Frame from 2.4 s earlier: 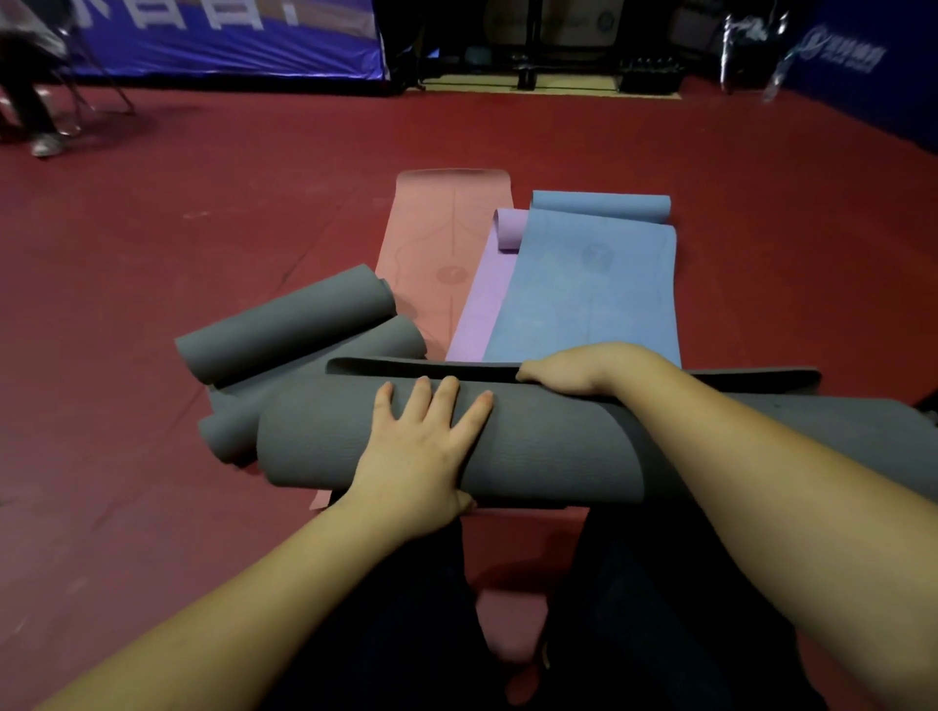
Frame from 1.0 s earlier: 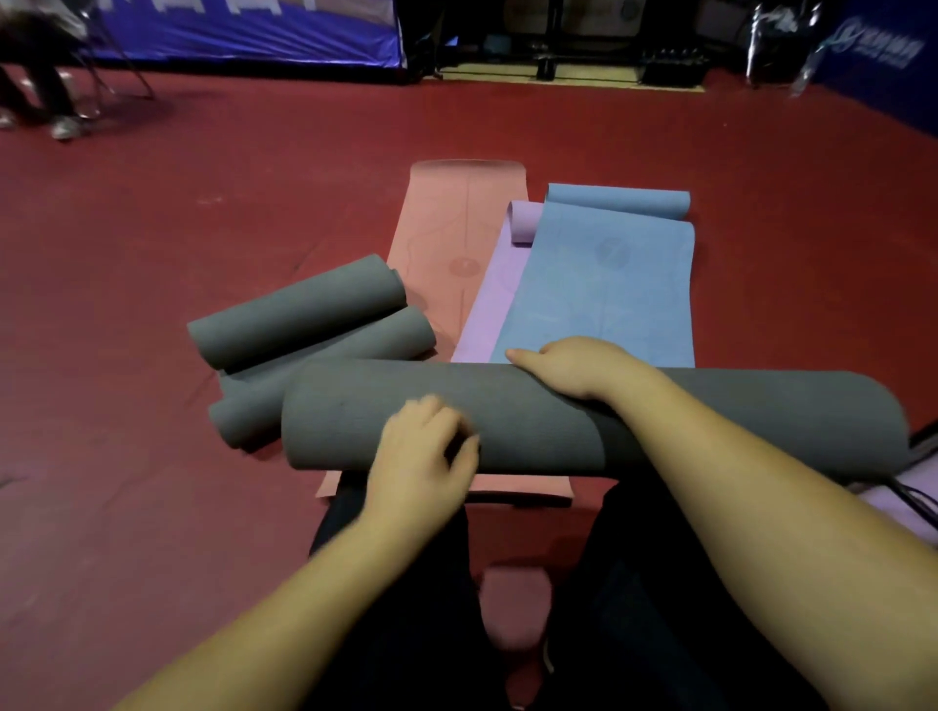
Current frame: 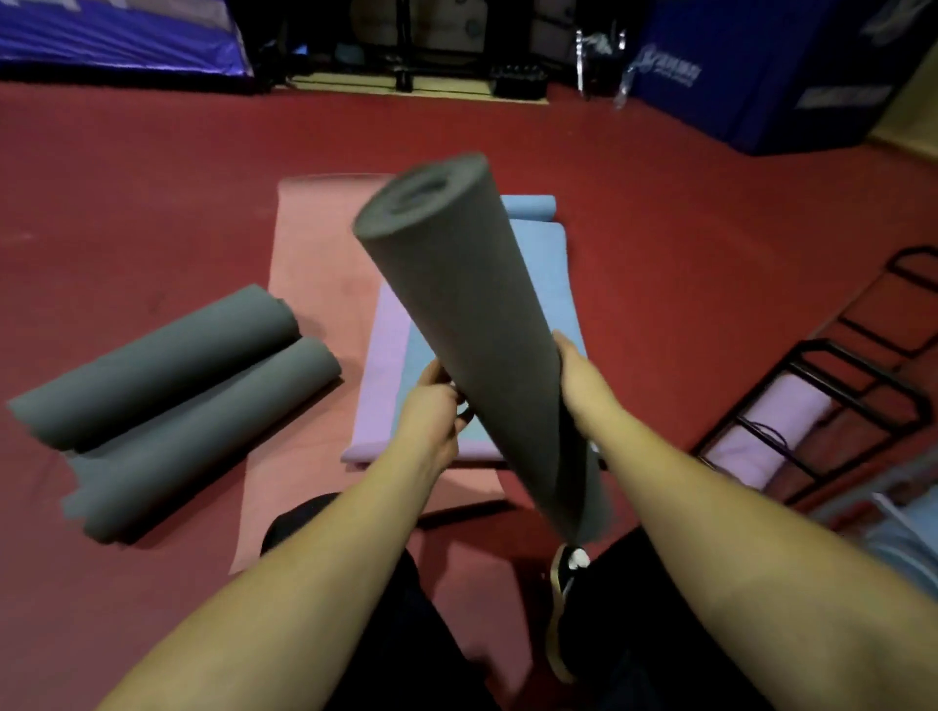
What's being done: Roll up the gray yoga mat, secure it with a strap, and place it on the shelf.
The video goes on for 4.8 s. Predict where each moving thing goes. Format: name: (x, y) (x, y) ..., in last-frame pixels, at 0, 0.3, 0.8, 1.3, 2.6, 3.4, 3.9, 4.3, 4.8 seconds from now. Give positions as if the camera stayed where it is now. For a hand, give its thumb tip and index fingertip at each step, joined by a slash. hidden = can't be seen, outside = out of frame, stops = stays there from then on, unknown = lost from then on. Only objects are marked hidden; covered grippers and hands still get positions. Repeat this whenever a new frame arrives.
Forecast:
gray yoga mat: (503, 374) (546, 453) (539, 524) (541, 505) (640, 545) (604, 522) (580, 506) (549, 489) (514, 490)
black strap: hidden hidden hidden hidden outside (786, 703) (880, 635) (789, 454) (603, 380)
left hand: (463, 412)/(475, 359) (503, 432)/(521, 417) (564, 409)/(574, 410) (653, 404)/(641, 371) (822, 508)/(809, 500) unknown
right hand: (555, 338)/(542, 357) (595, 411)/(572, 418) (642, 402)/(606, 422) (676, 393)/(661, 391) outside outside (894, 637)/(899, 645) (806, 430)/(810, 439) (603, 369)/(597, 367)

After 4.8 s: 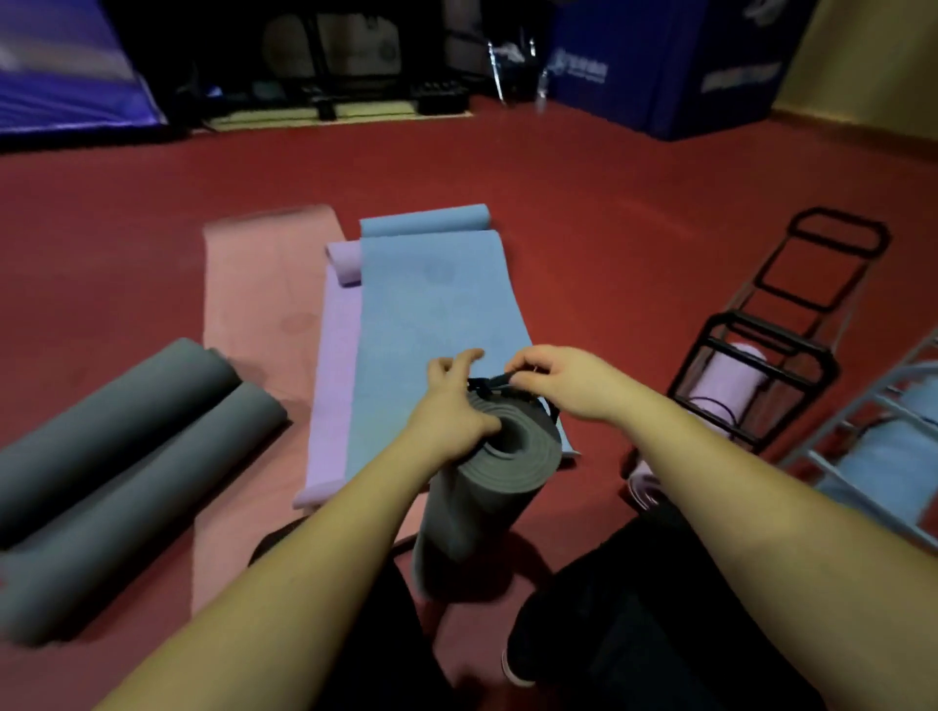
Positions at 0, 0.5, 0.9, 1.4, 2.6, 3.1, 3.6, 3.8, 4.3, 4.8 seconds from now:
gray yoga mat: (476, 506) (446, 493) (448, 495) (453, 489) (453, 489) (453, 489) (453, 489) (453, 489) (458, 467) (435, 454)
black strap: (510, 390) (448, 396) (424, 394) (432, 399) (442, 450) (453, 517) (458, 514) (458, 512) (461, 488) (445, 459)
left hand: (490, 422)/(484, 360) (419, 372)/(420, 346) (354, 351)/(393, 364) (379, 416)/(392, 426) (392, 441)/(387, 469) (400, 509)/(399, 510) (421, 492)/(424, 508) (422, 489)/(422, 505) (422, 454)/(425, 448) (427, 378)/(450, 398)
right hand: (508, 378)/(501, 378) (464, 428)/(449, 409) (462, 419)/(462, 401) (477, 422)/(481, 421) (498, 458)/(510, 463) (505, 513)/(504, 512) (504, 499)/(507, 504) (509, 466)/(503, 471) (504, 462)/(490, 442) (463, 442)/(469, 439)

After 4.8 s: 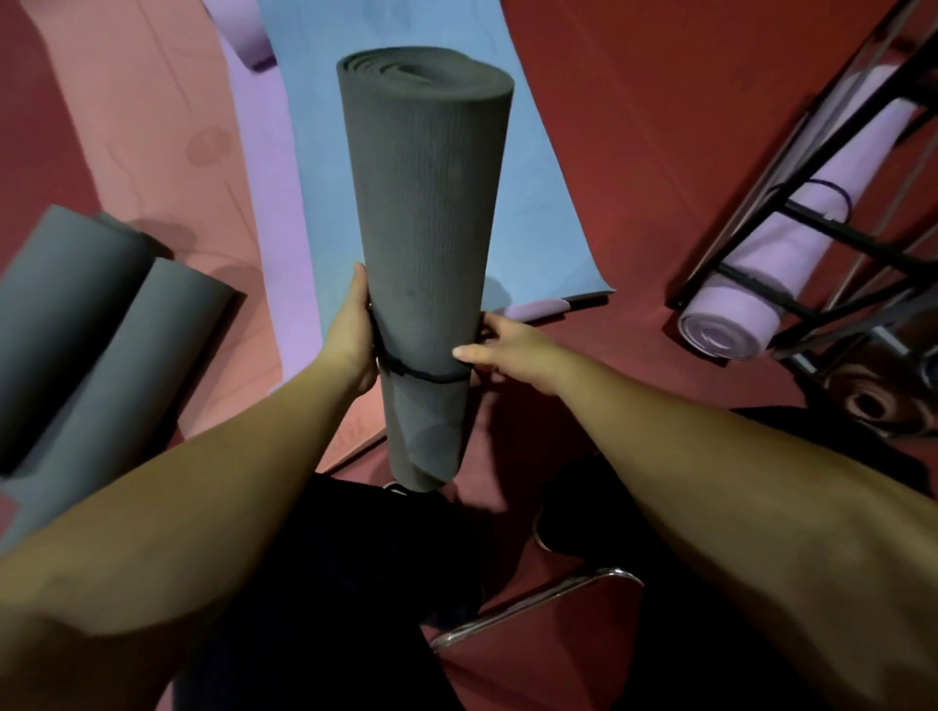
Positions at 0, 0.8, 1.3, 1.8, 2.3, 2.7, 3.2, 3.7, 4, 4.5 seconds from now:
gray yoga mat: (425, 323) (611, 320) (610, 401) (618, 417) (632, 422) (636, 414) (641, 419) (635, 408) (646, 401) (690, 333)
black strap: (424, 374) (624, 378) (643, 424) (679, 400) (687, 397) (692, 398) (696, 400) (691, 390) (710, 385) (775, 308)
left hand: (367, 254)/(416, 275) (643, 339)/(610, 296) (697, 389)/(636, 363) (691, 383)/(674, 378) (689, 404)/(690, 388) (698, 404)/(685, 383) (707, 408)/(684, 377) (704, 398)/(685, 385) (729, 384)/(684, 371) (762, 337)/(744, 314)
right hand: (445, 351)/(458, 327) (675, 330)/(685, 323) (699, 406)/(641, 424) (742, 391)/(685, 406) (750, 402)/(693, 418) (753, 405)/(693, 422) (755, 405)/(692, 419) (740, 399)/(686, 422) (782, 388)/(707, 410) (842, 340)/(800, 346)

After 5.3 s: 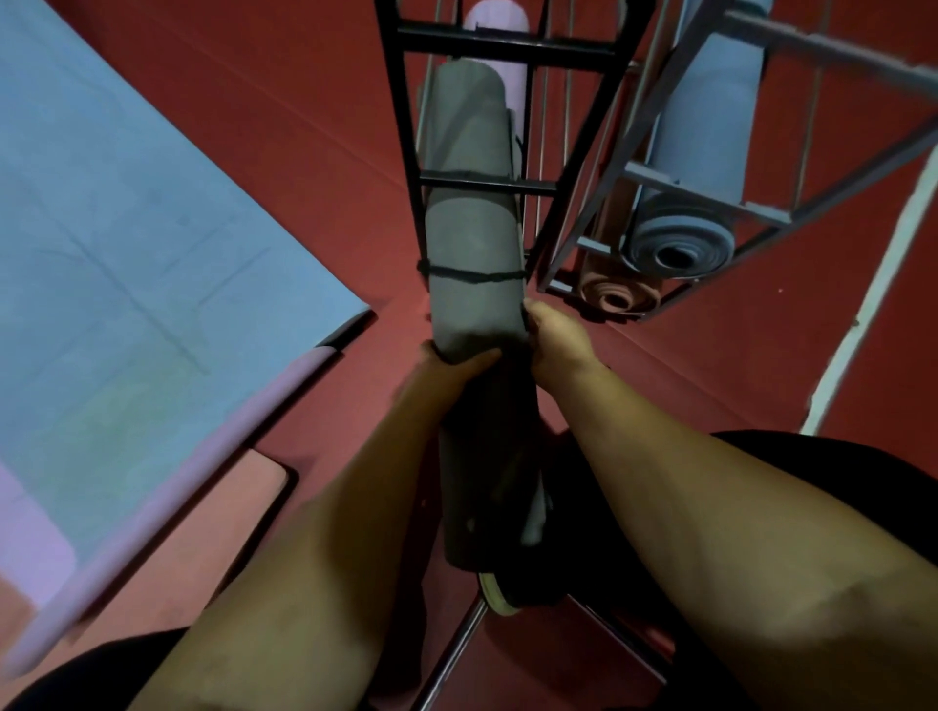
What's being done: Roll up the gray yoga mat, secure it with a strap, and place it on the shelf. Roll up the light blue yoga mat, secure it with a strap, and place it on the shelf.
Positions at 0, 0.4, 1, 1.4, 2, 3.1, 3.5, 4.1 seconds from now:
gray yoga mat: (479, 293) (476, 275) (482, 200) (489, 174) (487, 119) (494, 51) (495, 45) (491, 86)
black strap: (475, 274) (475, 246) (487, 151) (489, 133) (484, 68) outside outside outside
left hand: (505, 345)/(447, 338) (482, 304)/(442, 308) (476, 326)/(438, 314) (467, 304)/(450, 295) (468, 294)/(447, 303) (470, 231)/(449, 237) (467, 229)/(456, 234) (401, 272)/(402, 299)
right hand: (511, 296)/(522, 307) (482, 329)/(484, 330) (494, 266)/(519, 279) (464, 323)/(493, 303) (482, 247)/(523, 252) (477, 205)/(501, 215) (481, 204)/(505, 213) (492, 288)/(499, 303)

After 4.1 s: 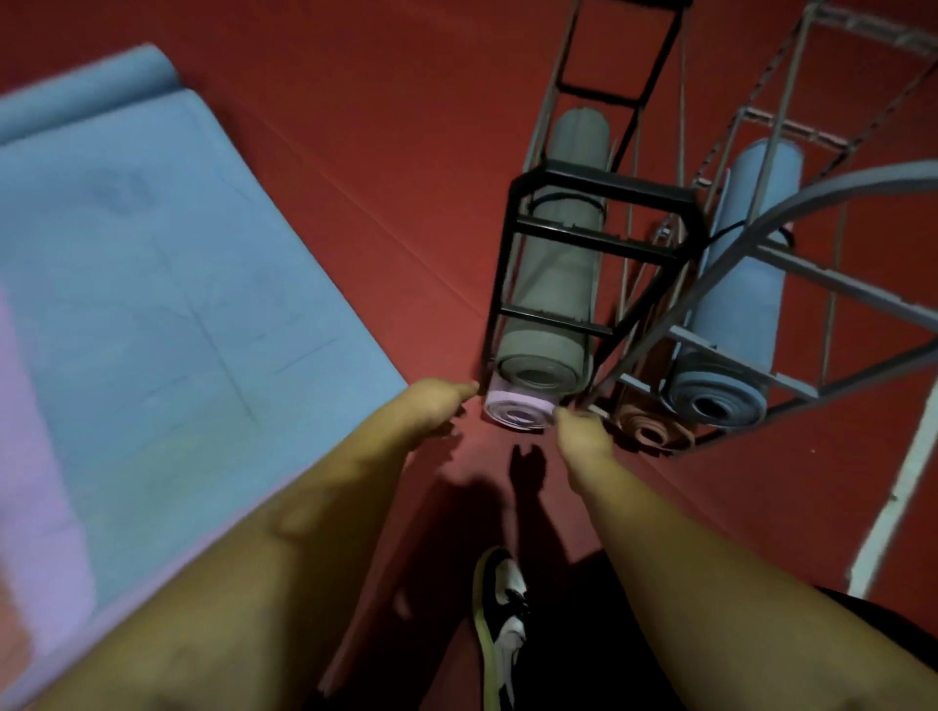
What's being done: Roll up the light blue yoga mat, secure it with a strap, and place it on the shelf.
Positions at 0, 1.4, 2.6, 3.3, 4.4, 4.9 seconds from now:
light blue yoga mat: (169, 271) (145, 337) (68, 309) (79, 433) (155, 499) (152, 486)
left hand: (471, 384)/(466, 406) (171, 568)/(170, 576) outside outside outside outside
right hand: (545, 409)/(548, 422) (300, 483)/(305, 478) (242, 426)/(246, 420) (192, 663)/(293, 641) outside/(346, 661) (371, 702)/(381, 629)

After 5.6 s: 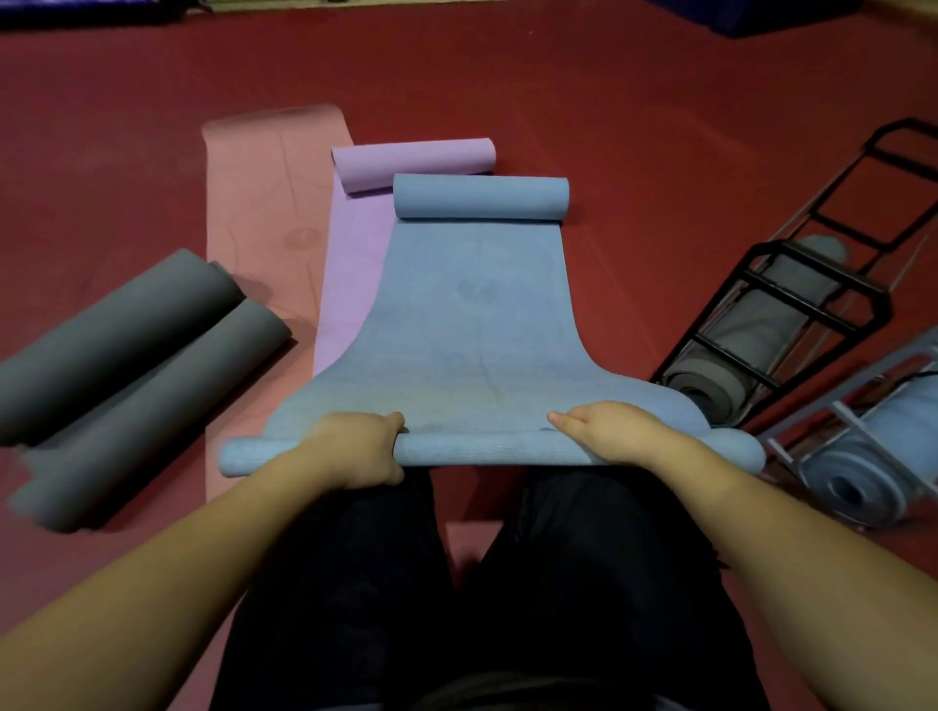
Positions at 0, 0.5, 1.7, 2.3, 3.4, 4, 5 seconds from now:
left hand: (396, 467)/(394, 439) (367, 484)/(374, 456) (381, 467)/(389, 443) (388, 462)/(396, 445) (385, 457)/(386, 439) (393, 474)/(393, 438) (408, 455)/(410, 411)
right hand: (551, 414)/(564, 435) (542, 406)/(558, 410) (579, 471)/(596, 435) (564, 454)/(584, 426) (577, 463)/(588, 416) (566, 419)/(597, 439) (558, 401)/(588, 426)

